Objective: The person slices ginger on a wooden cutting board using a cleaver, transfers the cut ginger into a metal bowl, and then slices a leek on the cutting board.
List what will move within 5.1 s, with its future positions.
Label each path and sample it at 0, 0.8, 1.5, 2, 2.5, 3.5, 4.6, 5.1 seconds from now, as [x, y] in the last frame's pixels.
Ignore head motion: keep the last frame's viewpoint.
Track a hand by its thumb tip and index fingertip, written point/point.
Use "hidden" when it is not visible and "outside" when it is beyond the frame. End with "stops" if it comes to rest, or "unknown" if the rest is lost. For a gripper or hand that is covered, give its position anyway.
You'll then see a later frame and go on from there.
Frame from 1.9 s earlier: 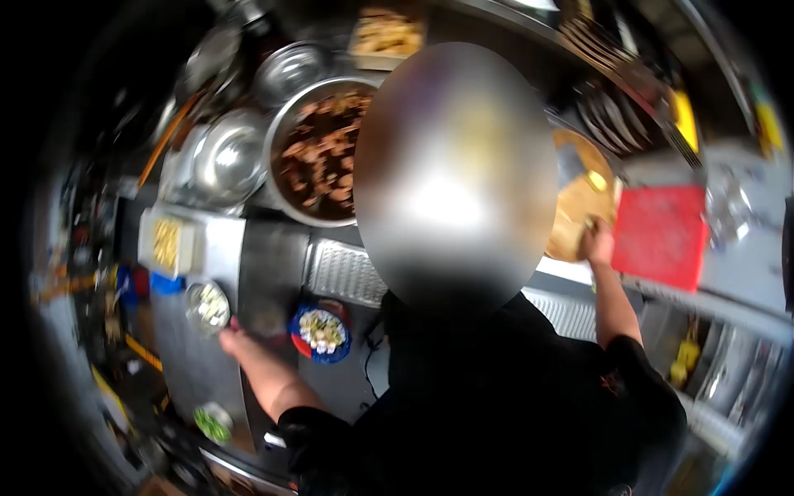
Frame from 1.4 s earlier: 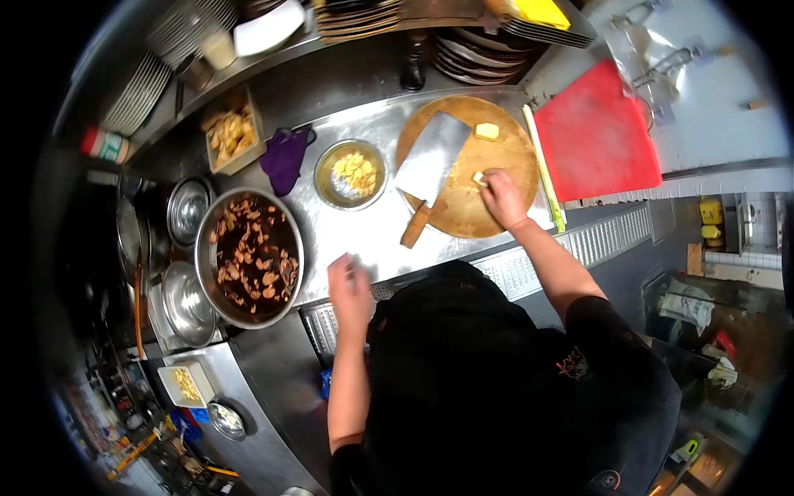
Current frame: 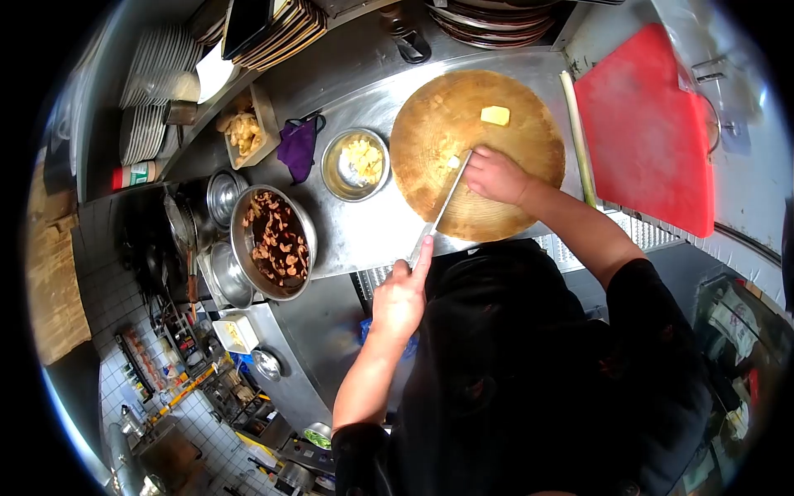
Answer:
cleaver with wooden handle: [444, 205] [446, 194] [420, 187] [392, 208] [318, 234] [408, 196] [398, 195] [355, 198]
small peeled ginger piece: [454, 162] [454, 161] [458, 163] [455, 165] [353, 160] hidden hidden hidden
long leek stalk: [578, 139] [578, 139] [578, 139] [578, 139] [578, 139] [578, 139] [523, 162] [466, 149]
left hand: [409, 289]/[427, 240] [415, 267]/[429, 226] [404, 264]/[405, 226] [395, 260]/[374, 228] [345, 281]/[312, 265] [404, 255]/[385, 223] [393, 248]/[376, 211] [361, 252]/[338, 217]
right hand: [471, 181]/[466, 175] [472, 178]/[472, 176] [479, 174]/[477, 171] [462, 171]/[447, 161] [387, 164]/[371, 138] unknown

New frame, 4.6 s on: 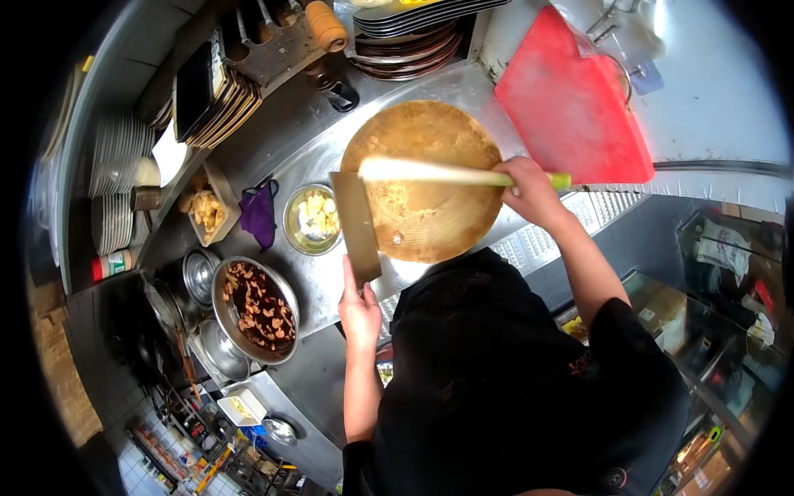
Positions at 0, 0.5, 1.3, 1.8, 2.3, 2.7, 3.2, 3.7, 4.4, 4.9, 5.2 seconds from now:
cleaver with wooden handle: [357, 236] [320, 248] [372, 215] [370, 205] [376, 194] [376, 194] [377, 200] [382, 193] [388, 189] [389, 186] [392, 184]
long leek stalk: [462, 175] [408, 179] [443, 188] [409, 187] [401, 188] [402, 188] [403, 189] [406, 189] [411, 188] stops
left hand: [366, 286]/[341, 255] [338, 296]/[309, 269] [369, 290]/[366, 248] [370, 275]/[365, 232] [371, 269]/[368, 224] [371, 272]/[368, 225] [373, 278]/[370, 230] [379, 267]/[374, 221] [383, 263]/[380, 215] [381, 266]/[378, 217] [386, 262]/[384, 214]
right hand: [505, 190]/[494, 173] [407, 167]/[401, 142] [457, 195]/[432, 189] [409, 187]/[398, 187] [402, 187]/[393, 188] [403, 188]/[394, 189] [404, 187]/[395, 188] [406, 187]/[396, 188] [412, 188]/[402, 189] stops

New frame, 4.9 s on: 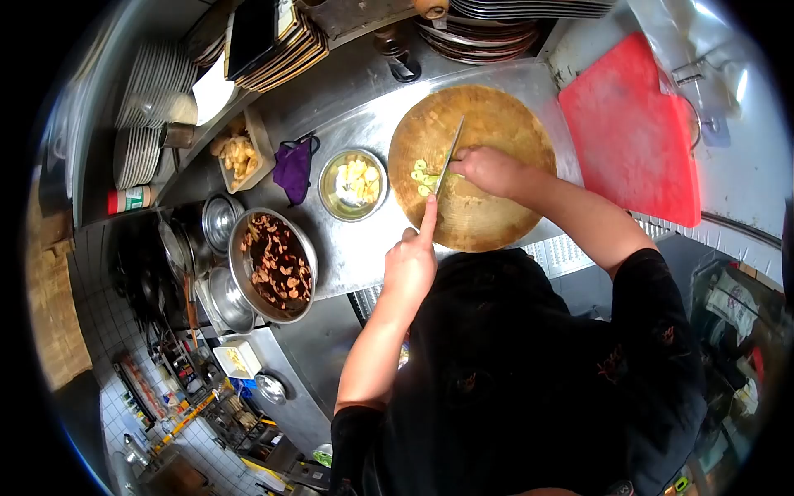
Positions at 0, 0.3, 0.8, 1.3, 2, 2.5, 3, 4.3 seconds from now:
cleaver with wooden handle: [445, 169] [447, 167] [454, 171] [455, 172] [457, 171] [461, 169] [466, 175] [475, 178]
long leek stalk: [462, 174] [464, 173] [467, 177] [469, 178] [470, 177] [471, 178] [476, 180] [485, 179]
left hand: [420, 248]/[428, 197] [424, 243]/[433, 195] [423, 254]/[436, 200] [426, 250]/[441, 200] [429, 250]/[442, 199] [432, 243]/[444, 194] [434, 253]/[448, 202] [442, 248]/[458, 199]
right hand: [465, 173]/[455, 171] [467, 173]/[458, 171] [480, 177]/[469, 174] [479, 175]/[468, 172] [479, 175]/[470, 174] [481, 177]/[475, 177] [486, 179]/[476, 177] [495, 179]/[484, 176]

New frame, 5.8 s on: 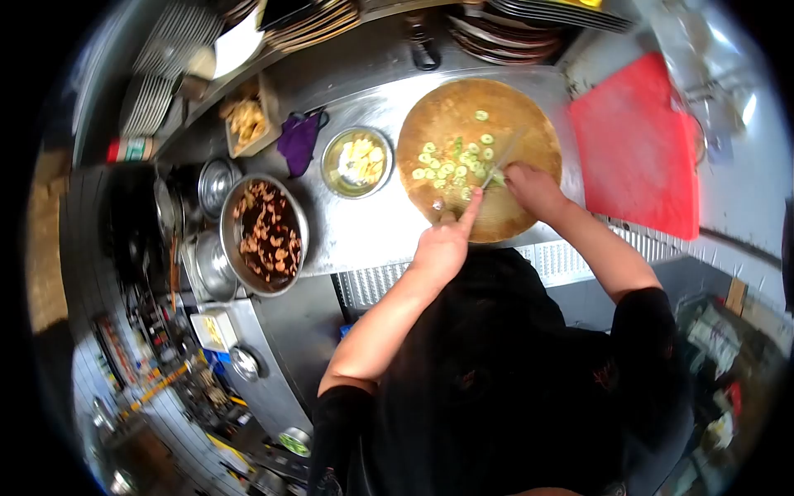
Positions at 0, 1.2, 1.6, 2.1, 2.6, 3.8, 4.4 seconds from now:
cleaver with wooden handle: [495, 167] [487, 188] [486, 189] [486, 190] [488, 202] [487, 184] [486, 175]
handful of ginger slices: [360, 157] [348, 149] [329, 160] [317, 163] [303, 181] [336, 164] hidden
left hand: [452, 236]/[473, 190] [359, 156]/[354, 153] [332, 163]/[337, 159] [324, 161]/[327, 157] [321, 176]/[324, 169] [432, 247]/[420, 209] [456, 219]/[450, 213]

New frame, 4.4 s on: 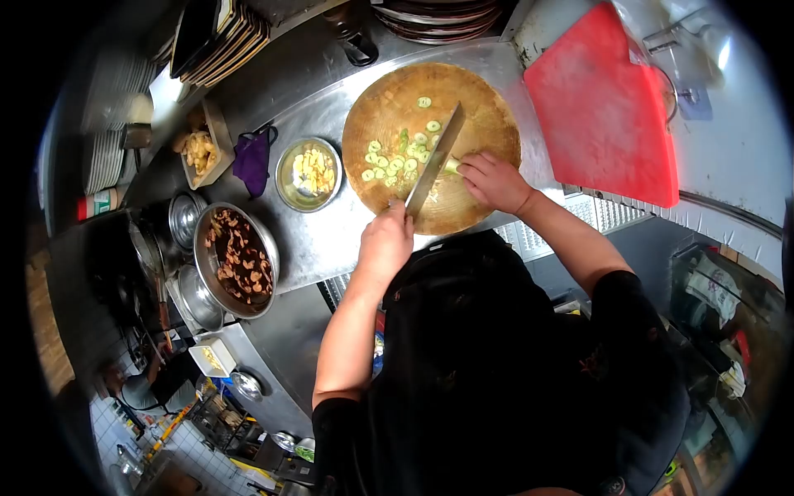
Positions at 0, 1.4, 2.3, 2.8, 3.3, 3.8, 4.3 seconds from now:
cleaver with wooden handle: [433, 166] [426, 142] [425, 146] [431, 151] [437, 146] [443, 152] [417, 163]
long leek stalk: [454, 166] [443, 142] [445, 142] [449, 144] [452, 144] stops
left hand: [408, 218]/[402, 213] [392, 225]/[408, 173] [389, 233]/[404, 178] [396, 232]/[414, 178] [403, 227]/[419, 173] [405, 236]/[423, 181] [391, 221]/[393, 176]
right hand: [469, 183]/[454, 166] [452, 142]/[437, 139] [455, 144]/[445, 141] [459, 145]/[450, 142] [462, 144]/[456, 143] [466, 147]/[460, 146] [475, 155]/[463, 151]

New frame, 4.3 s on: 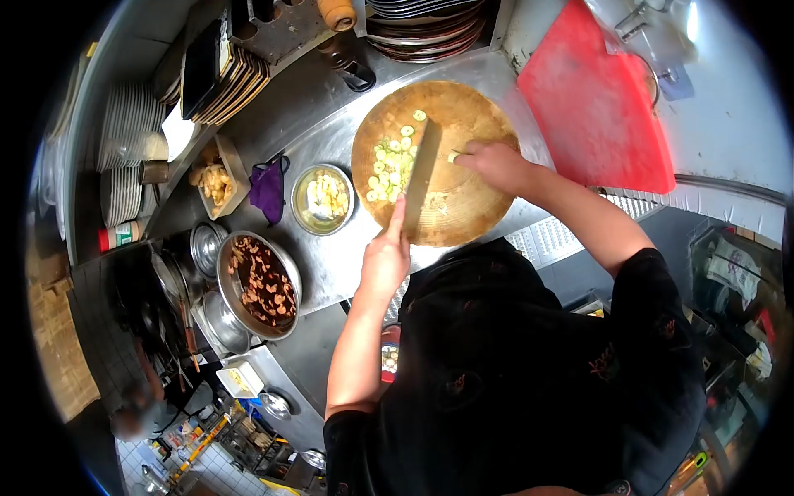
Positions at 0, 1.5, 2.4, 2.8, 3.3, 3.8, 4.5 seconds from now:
cleaver with wooden handle: [421, 180] [433, 168] [444, 168] [448, 169] [452, 165] [453, 174] [432, 187]
long leek stalk: [458, 157] [450, 156] [459, 157] [462, 157] [465, 157] [473, 163] [471, 168]
left hand: [402, 237]/[399, 194] [409, 246]/[419, 195] [414, 253]/[427, 199] [418, 254]/[432, 199] [421, 246]/[435, 192] [423, 245]/[439, 197] [429, 237]/[431, 198]
right hand: [475, 166]/[464, 164] [459, 157]/[450, 156] [469, 160]/[462, 158] [471, 162]/[465, 161] [475, 161]/[469, 159] [478, 164]/[471, 162] [479, 172]/[466, 164]

